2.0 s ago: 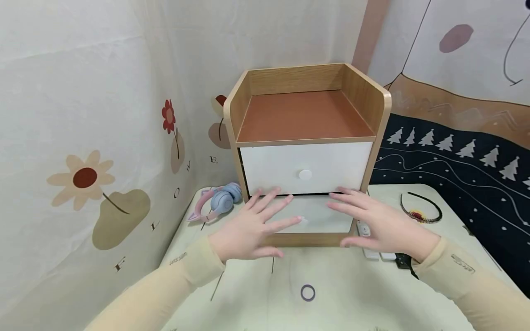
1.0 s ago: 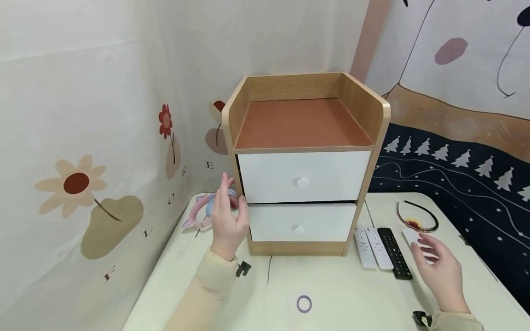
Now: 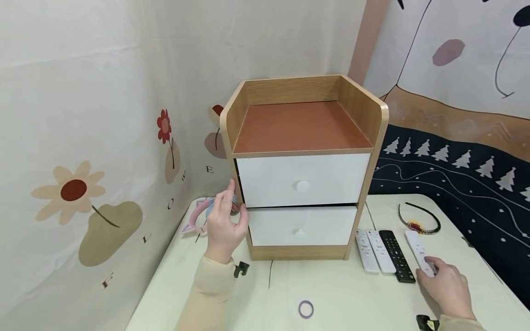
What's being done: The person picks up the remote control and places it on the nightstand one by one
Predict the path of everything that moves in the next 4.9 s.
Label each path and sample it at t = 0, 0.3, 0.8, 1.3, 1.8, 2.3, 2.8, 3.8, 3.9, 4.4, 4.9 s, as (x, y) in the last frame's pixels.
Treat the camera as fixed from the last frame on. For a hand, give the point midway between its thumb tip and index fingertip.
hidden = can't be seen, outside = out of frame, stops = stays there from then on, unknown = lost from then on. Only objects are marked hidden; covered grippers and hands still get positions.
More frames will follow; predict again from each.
white remote control: (420, 253) (417, 253) (407, 235) (398, 211) (339, 174) (305, 143) (291, 135) (266, 119) (264, 119) (259, 117) (258, 117)
right hand: (419, 265) (415, 264) (404, 250) (396, 237) (342, 202) (310, 162) (290, 149) (264, 130) (262, 130) (256, 127) (257, 126)

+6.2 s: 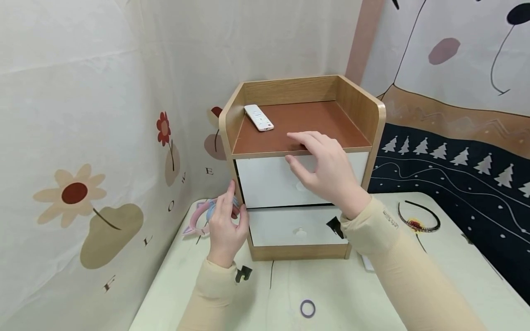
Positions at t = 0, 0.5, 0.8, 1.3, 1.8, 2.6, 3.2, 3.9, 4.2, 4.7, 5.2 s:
black remote control: hidden hidden hidden hidden (396, 253) (396, 253) (397, 252) (397, 250) (398, 249) (396, 242) (386, 222)
right hand: (281, 147) (315, 166) (333, 184) (363, 203) (386, 219) (388, 240) (389, 245) (390, 249) (391, 250) (390, 244) (380, 228)

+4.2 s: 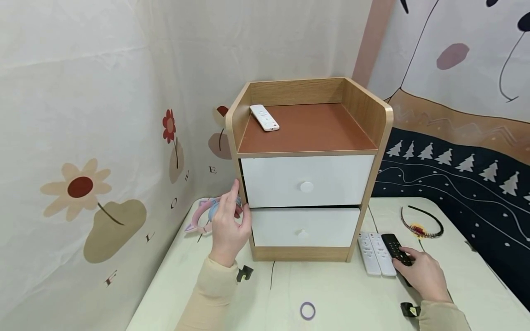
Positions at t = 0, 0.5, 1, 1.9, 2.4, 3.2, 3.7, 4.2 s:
black remote control: (400, 254) (399, 247) (389, 226) (373, 169) (338, 139) (315, 133) (302, 125) (290, 118)
right hand: (392, 254) (392, 248) (383, 231) (370, 177) (336, 149) (316, 136) (300, 130) (287, 123)

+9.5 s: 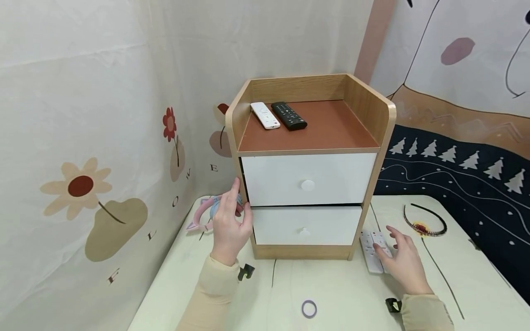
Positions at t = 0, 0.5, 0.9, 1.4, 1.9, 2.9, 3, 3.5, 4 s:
white remote control: (383, 249) (383, 249) (385, 251) (386, 250) (387, 251) (394, 221) (395, 218) (402, 201) (376, 169)
right hand: (376, 237) (375, 243) (377, 245) (378, 250) (380, 249) (385, 224) (386, 220) (398, 208) (373, 177)

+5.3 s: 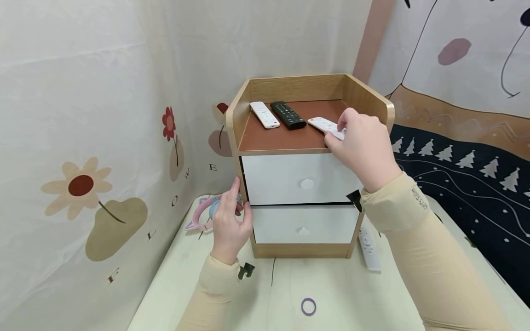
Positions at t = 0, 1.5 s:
white remote control: (330, 129) (306, 115)
right hand: (329, 131) (302, 119)

